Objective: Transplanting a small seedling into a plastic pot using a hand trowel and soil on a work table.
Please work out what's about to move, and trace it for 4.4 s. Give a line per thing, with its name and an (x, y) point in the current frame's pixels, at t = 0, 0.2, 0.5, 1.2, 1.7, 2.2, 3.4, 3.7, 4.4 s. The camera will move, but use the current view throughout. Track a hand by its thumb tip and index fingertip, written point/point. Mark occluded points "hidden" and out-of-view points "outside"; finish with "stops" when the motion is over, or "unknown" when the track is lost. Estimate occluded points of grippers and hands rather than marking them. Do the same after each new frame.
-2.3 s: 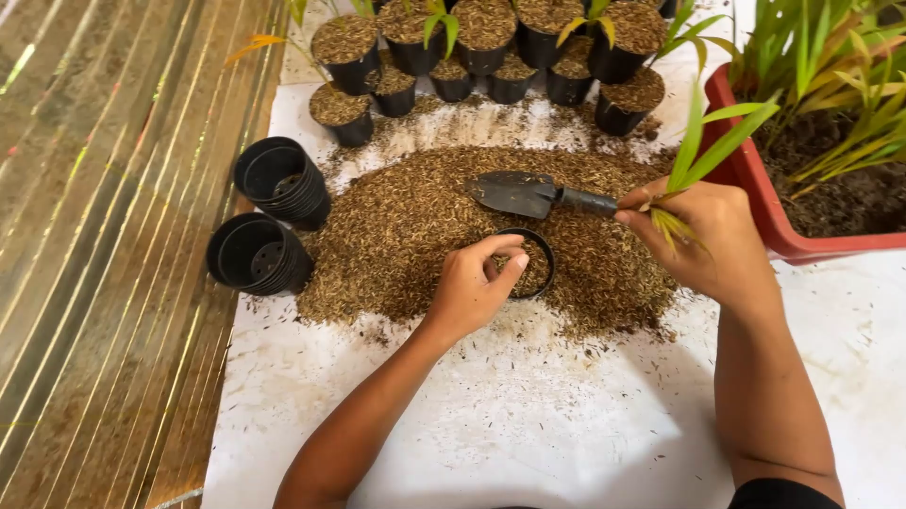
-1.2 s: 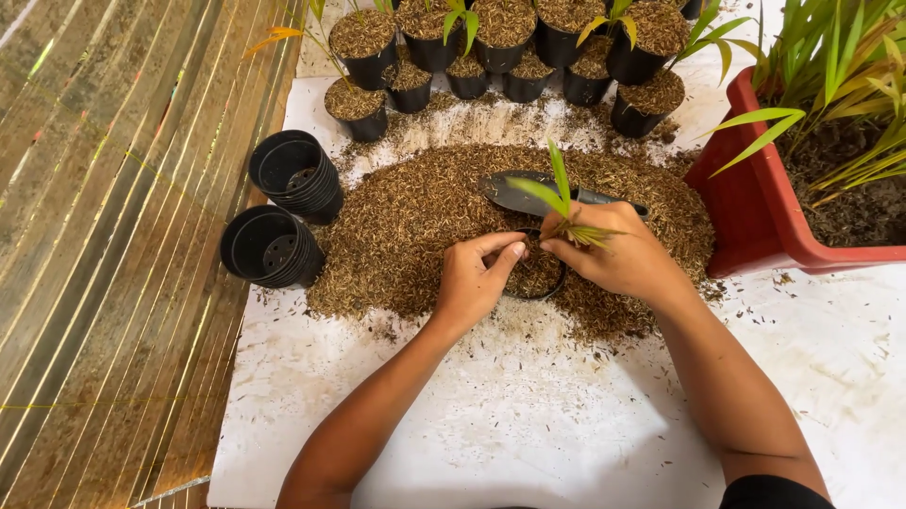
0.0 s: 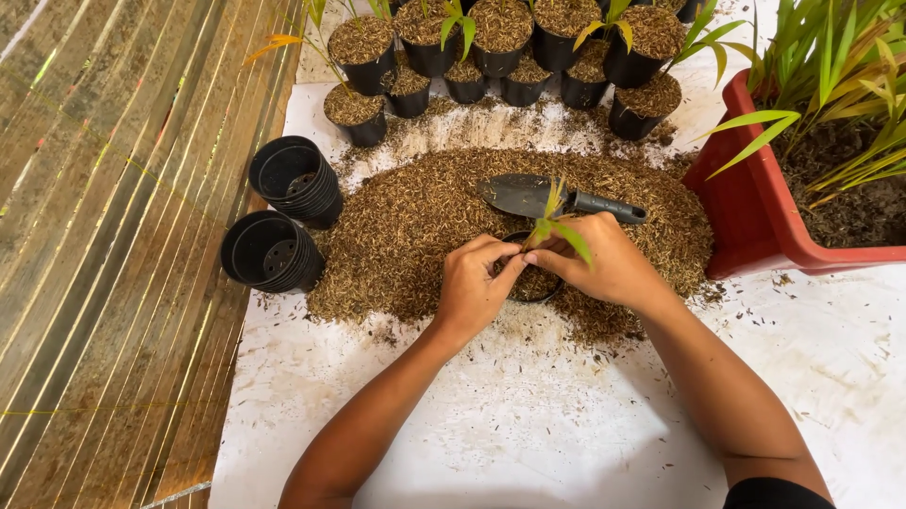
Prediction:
small green palm seedling: (546, 230) (548, 229) (557, 228) (518, 252) stops
right hand: (530, 254)/(535, 254) (520, 250)/(528, 253) (536, 243)/(547, 246) (532, 274)/(537, 263) (549, 280)/(540, 276) (546, 278)/(543, 279) (562, 273)/(543, 269) (556, 283)/(537, 278) (567, 271)/(558, 257)

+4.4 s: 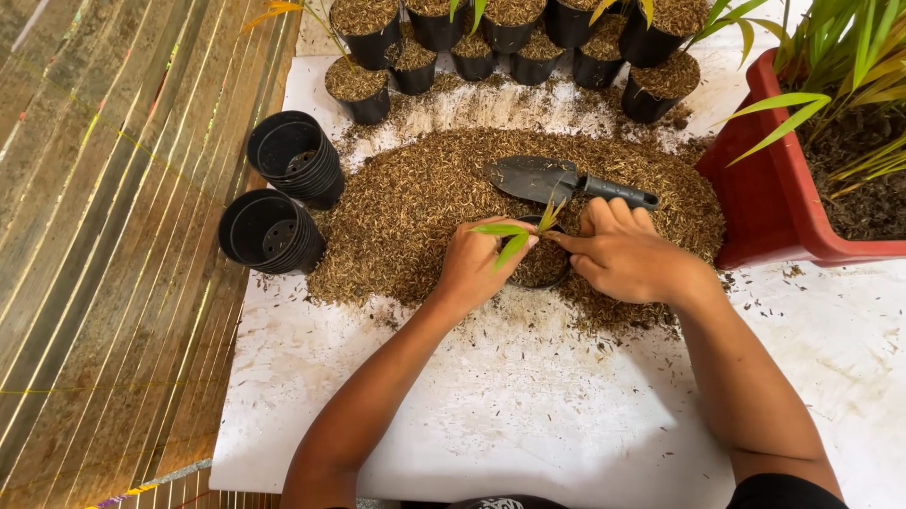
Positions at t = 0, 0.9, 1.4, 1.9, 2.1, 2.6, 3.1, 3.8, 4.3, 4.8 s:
small green palm seedling: (529, 233) (556, 240) (556, 249) (546, 261) (536, 259) stops
left hand: (525, 239)/(533, 232) (509, 276)/(512, 236) (542, 327)/(516, 253) (542, 326)/(523, 244) (540, 325)/(522, 243) (544, 336)/(519, 256) (543, 328)/(524, 238) (541, 331)/(518, 253) (548, 333)/(517, 266) (564, 296)/(511, 246)
right hand: (575, 258)/(566, 243) (543, 251)/(539, 246) (542, 253)/(544, 257) (587, 251)/(561, 248) (572, 264)/(562, 259) (563, 274)/(563, 273) (570, 269)/(559, 258) (566, 269)/(549, 256) (574, 271)/(567, 270) (589, 203)/(595, 168)

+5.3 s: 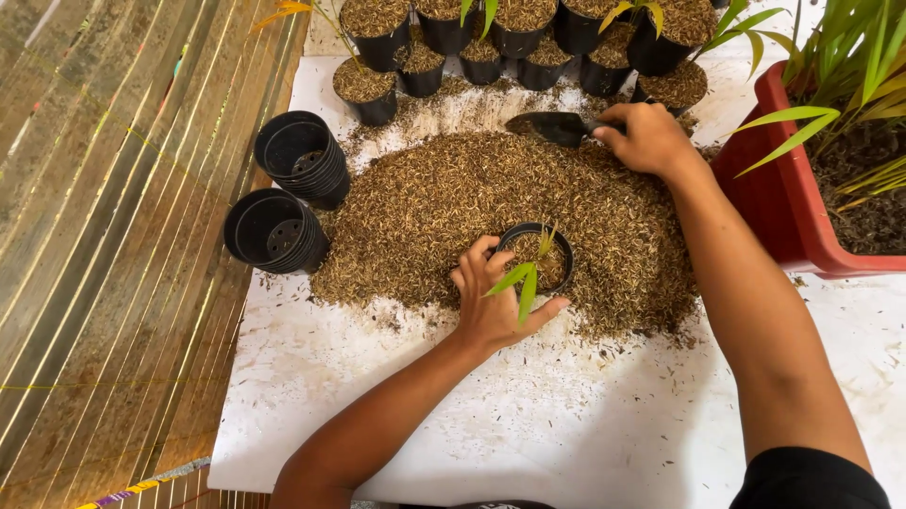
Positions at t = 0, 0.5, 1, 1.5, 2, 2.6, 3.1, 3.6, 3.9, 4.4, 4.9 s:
black hand trowel: (578, 129) (573, 156) (623, 210) (673, 206) (628, 233) (641, 224) (626, 238) (652, 238) (605, 229) (619, 218) (621, 228)
left hand: (559, 302)/(515, 260) (559, 293)/(512, 256) (547, 294)/(522, 265) (554, 297)/(518, 266) (558, 302)/(511, 254) (553, 297)/(527, 241) (555, 296)/(529, 242) (541, 291)/(526, 236) (532, 297)/(530, 240) stops
right hand: (596, 137)/(595, 128) (601, 165)/(594, 148) (664, 232)/(661, 206) (710, 224)/(710, 211) (651, 244)/(647, 238) (663, 239)/(668, 234) (656, 262)/(667, 243) (680, 251)/(689, 245) (621, 242)/(627, 245) (644, 229)/(641, 224) (648, 245)/(653, 227)

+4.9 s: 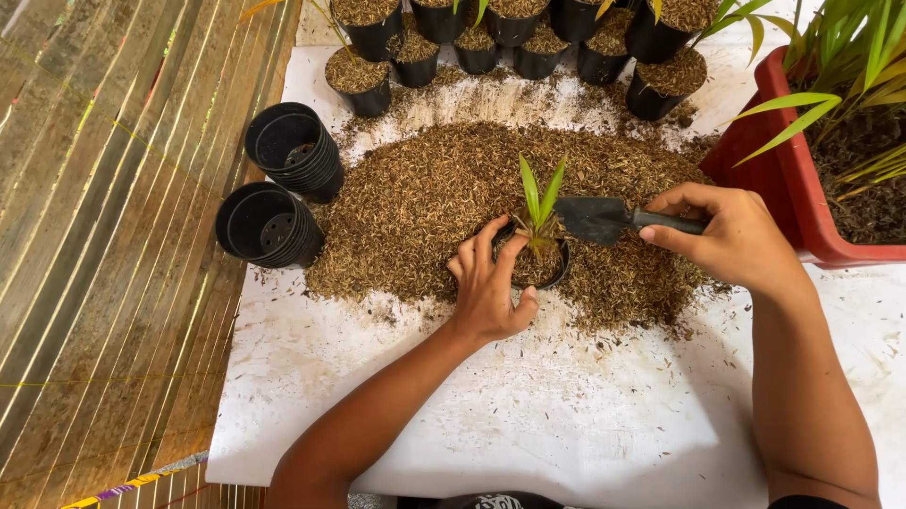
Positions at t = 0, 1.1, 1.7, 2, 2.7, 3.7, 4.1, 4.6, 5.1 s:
black hand trowel: (617, 219) (596, 210) (615, 212) (623, 205) (599, 212) (623, 201) (628, 219) (598, 213) (613, 200)
left hand: (529, 288)/(524, 232) (538, 287)/(511, 230) (552, 293)/(503, 239) (551, 293)/(502, 242) (540, 287)/(503, 232) (541, 289)/(501, 234) (537, 284)/(500, 234) (551, 297)/(505, 237) (523, 290)/(507, 237)
right hand: (644, 236)/(649, 218) (613, 223)/(616, 219) (645, 227)/(649, 214) (653, 222)/(665, 210) (624, 222)/(625, 223) (654, 217)/(661, 207) (655, 228)/(661, 216) (631, 216)/(629, 210) (654, 204)/(653, 201)

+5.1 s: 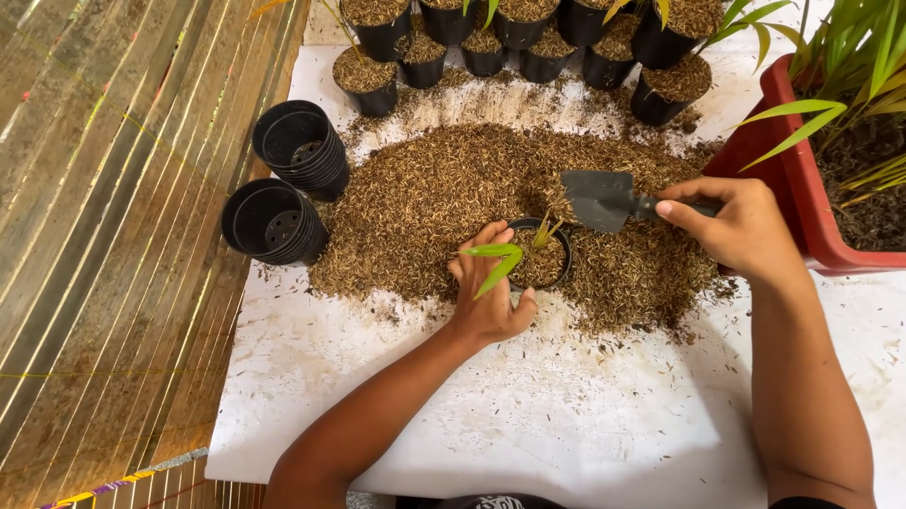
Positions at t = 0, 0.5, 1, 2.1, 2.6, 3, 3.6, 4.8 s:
black hand trowel: (620, 204) (632, 213) (598, 218) (613, 243) (611, 237) (612, 236) (613, 223) (650, 181)
left hand: (528, 291)/(513, 238) (551, 293)/(514, 244) (525, 290)/(514, 247) (551, 290)/(516, 245) stops
right hand: (660, 208)/(660, 205) (667, 219)/(671, 211) (631, 217)/(632, 220) (639, 267)/(618, 242) (622, 251)/(634, 260) (624, 250)/(634, 261) (626, 241)/(627, 254) (650, 207)/(649, 199)

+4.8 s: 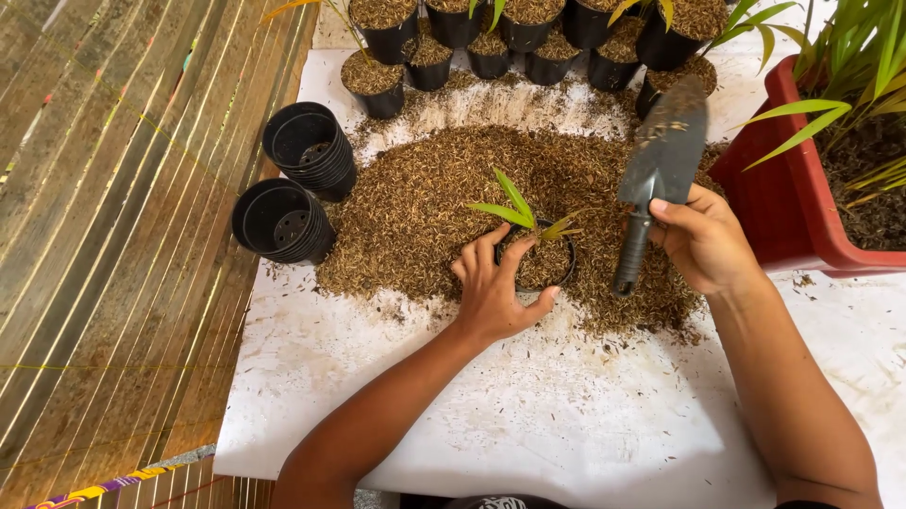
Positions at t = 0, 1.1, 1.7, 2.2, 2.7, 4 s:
black hand trowel: (653, 181) (624, 223) (637, 208) (631, 207) (631, 203) (623, 203)
right hand: (652, 207)/(651, 199) (611, 222)/(609, 229) (619, 203)/(619, 207) (613, 201)/(609, 214) (618, 202)/(614, 211) (606, 207)/(598, 209)

